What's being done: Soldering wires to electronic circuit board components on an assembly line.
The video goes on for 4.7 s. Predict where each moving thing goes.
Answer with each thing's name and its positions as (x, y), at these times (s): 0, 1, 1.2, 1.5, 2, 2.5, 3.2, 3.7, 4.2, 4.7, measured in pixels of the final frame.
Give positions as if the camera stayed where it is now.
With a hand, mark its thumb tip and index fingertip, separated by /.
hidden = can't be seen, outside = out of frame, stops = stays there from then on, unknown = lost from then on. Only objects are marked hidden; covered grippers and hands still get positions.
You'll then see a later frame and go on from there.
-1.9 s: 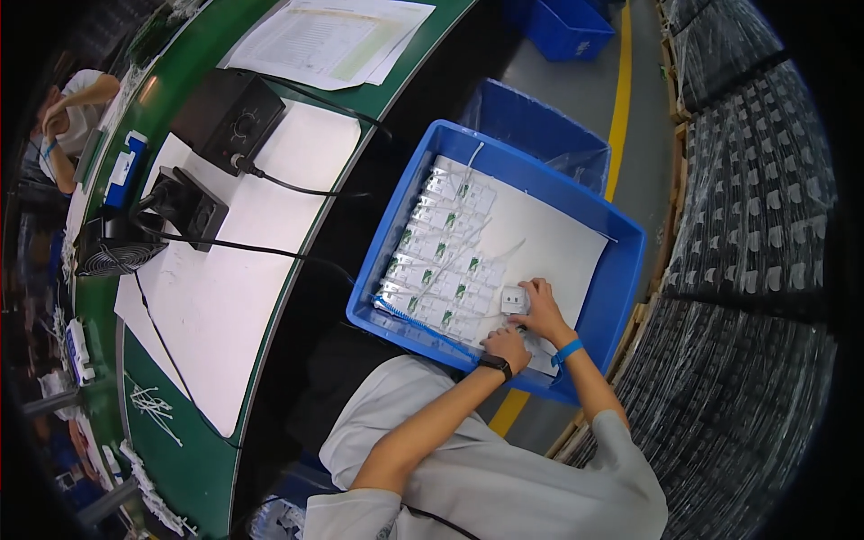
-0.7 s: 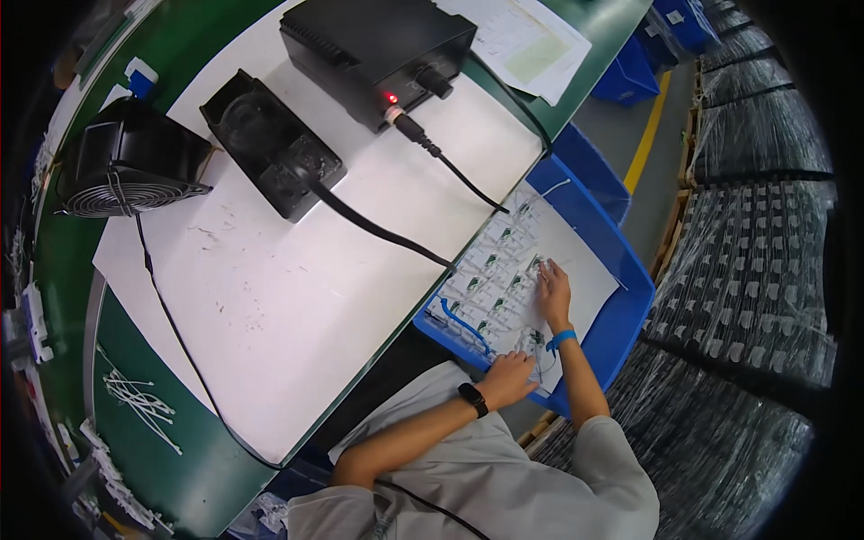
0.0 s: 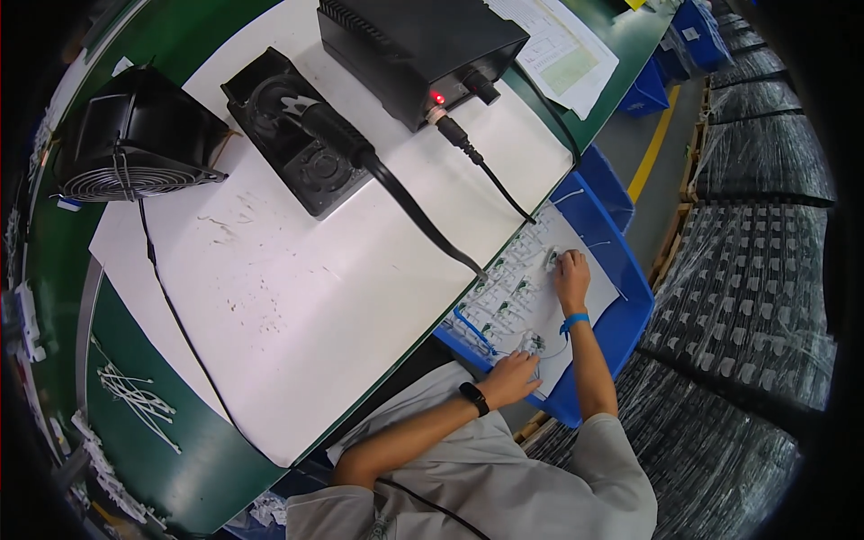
white plastic module with green board and wire: (532, 343) (532, 343) (532, 343) (532, 343) (532, 343) (534, 344) (579, 264) (557, 241) stops
left hand: (537, 381)/(535, 359) (537, 377)/(536, 358) (538, 376)/(537, 358) (538, 374)/(535, 356) (537, 375)/(535, 357) (516, 371)/(507, 361) (536, 349)/(539, 323) (522, 348)/(522, 335) stops
right hand: (559, 260)/(561, 259) (546, 265)/(548, 262) (544, 260)/(546, 258) (542, 264)/(544, 262) (551, 268)/(551, 259) (515, 351)/(544, 336) (572, 266)/(591, 248) (552, 256)/(559, 230) (531, 247)/(538, 253) (535, 243)/(536, 250)

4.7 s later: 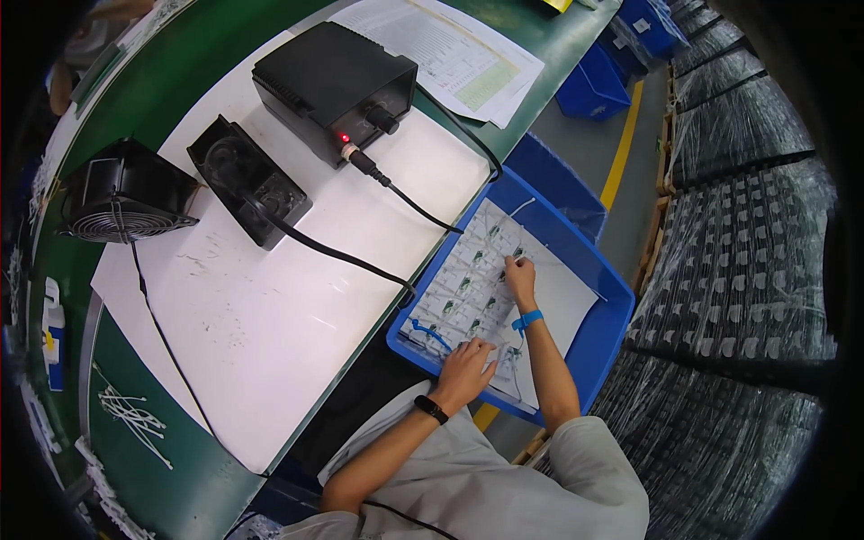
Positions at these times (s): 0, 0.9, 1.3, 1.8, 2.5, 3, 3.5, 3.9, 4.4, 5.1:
white plastic module with green board and wire: (512, 354) (512, 354) (512, 354) (510, 363) (524, 378) (492, 368) hidden hidden hidden hidden
white plastic housing: hidden hidden hidden hidden hidden hidden hidden hidden (100, 483) (91, 468)
left hand: (494, 362)/(492, 348) (493, 362)/(491, 348) (487, 351)/(487, 342) (477, 336)/(481, 331) (479, 338)/(483, 331) (479, 339)/(483, 333) (492, 373)/(495, 365) (376, 528)/(383, 513) (110, 472)/(91, 480) (96, 465)/(83, 473)
right hand: (503, 259)/(507, 266) (511, 262)/(512, 255) (520, 307)/(533, 300) (509, 376)/(520, 354) (520, 387)/(532, 369) (494, 373)/(504, 355) (494, 370)/(501, 353) (373, 477)/(332, 447) (172, 513)/(156, 506) (93, 415)/(93, 413)

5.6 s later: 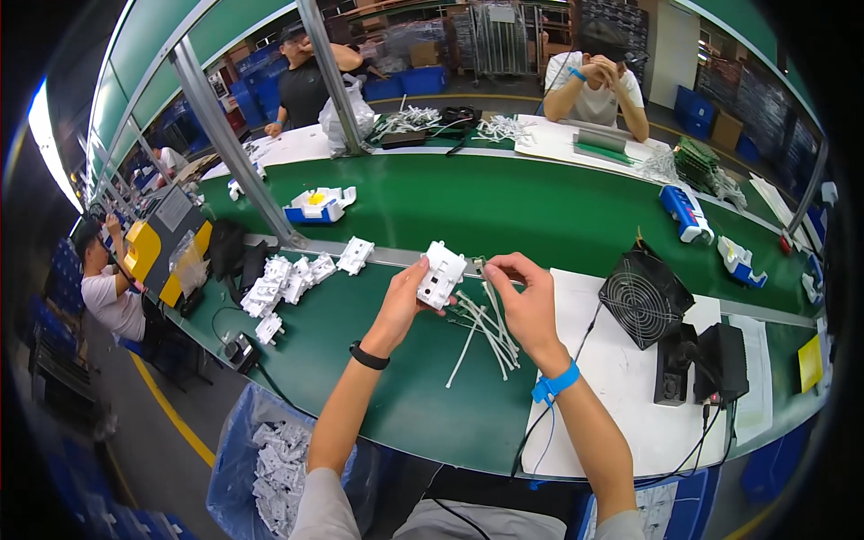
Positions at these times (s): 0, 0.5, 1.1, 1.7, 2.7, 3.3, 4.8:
white plastic housing: (440, 274) (429, 290) (425, 296) (446, 307) (571, 327) (595, 370) (536, 349)
small green circuit board with white wire: (479, 270) (465, 292) (458, 296) (473, 312) (571, 316) (604, 362) (548, 350)
left hand: (420, 256)/(446, 264) (441, 285)/(438, 259) (448, 299)/(434, 264) (475, 324)/(465, 277) (565, 312)/(563, 306) (606, 368)/(605, 347) (545, 356)/(544, 331)
right hand: (487, 270)/(486, 268) (475, 295)/(469, 300) (464, 304)/(460, 316) (476, 309)/(466, 307) (557, 361)/(557, 344) (684, 372)/(690, 375) (553, 356)/(558, 351)

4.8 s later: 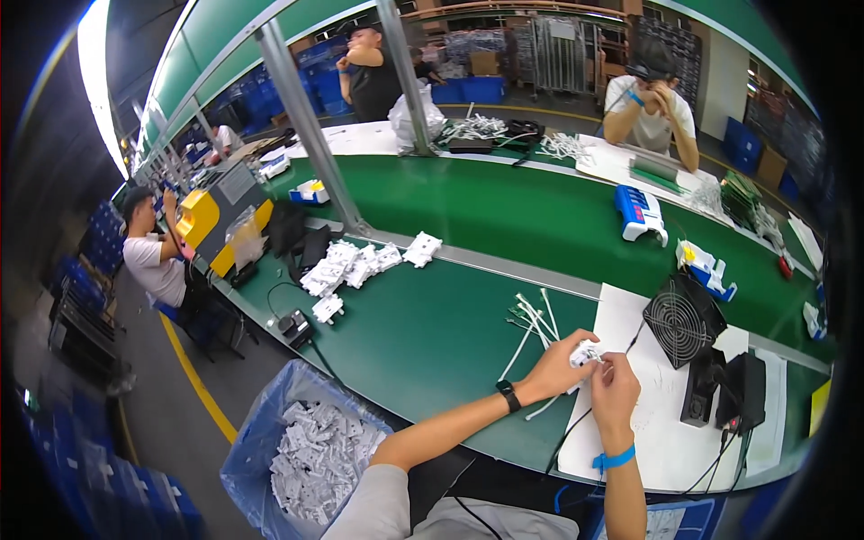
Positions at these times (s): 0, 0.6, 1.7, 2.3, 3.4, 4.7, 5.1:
white plastic housing: (586, 355) (595, 347) (591, 365) (588, 377) (601, 400) (643, 402) (640, 402)
small green circuit board with white wire: (595, 358) (603, 350) (599, 375) (598, 387) (613, 410) (651, 405) (648, 405)
black soldering iron: (722, 378) (722, 378) (722, 378) (722, 378) (722, 378) (715, 437) (698, 430)
left hand: (593, 363)/(594, 339) (601, 356)/(599, 329) (598, 379)/(593, 365) (606, 379)/(598, 375) (608, 411)/(616, 385) (631, 416)/(649, 404) (627, 415)/(646, 404)
right hand: (599, 364)/(604, 359) (609, 363)/(610, 350) (606, 374)/(605, 371) (610, 377)/(607, 380) (658, 422)/(669, 410) (719, 426)/(715, 436) (693, 419)/(694, 430)

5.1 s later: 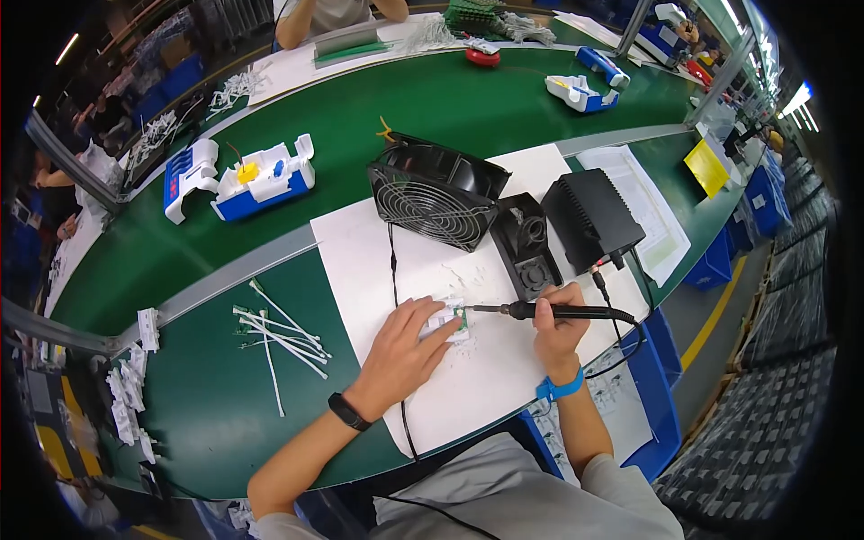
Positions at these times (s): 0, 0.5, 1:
right hand: (535, 297)/(547, 306) (526, 310)/(540, 313) (523, 311)/(535, 315)

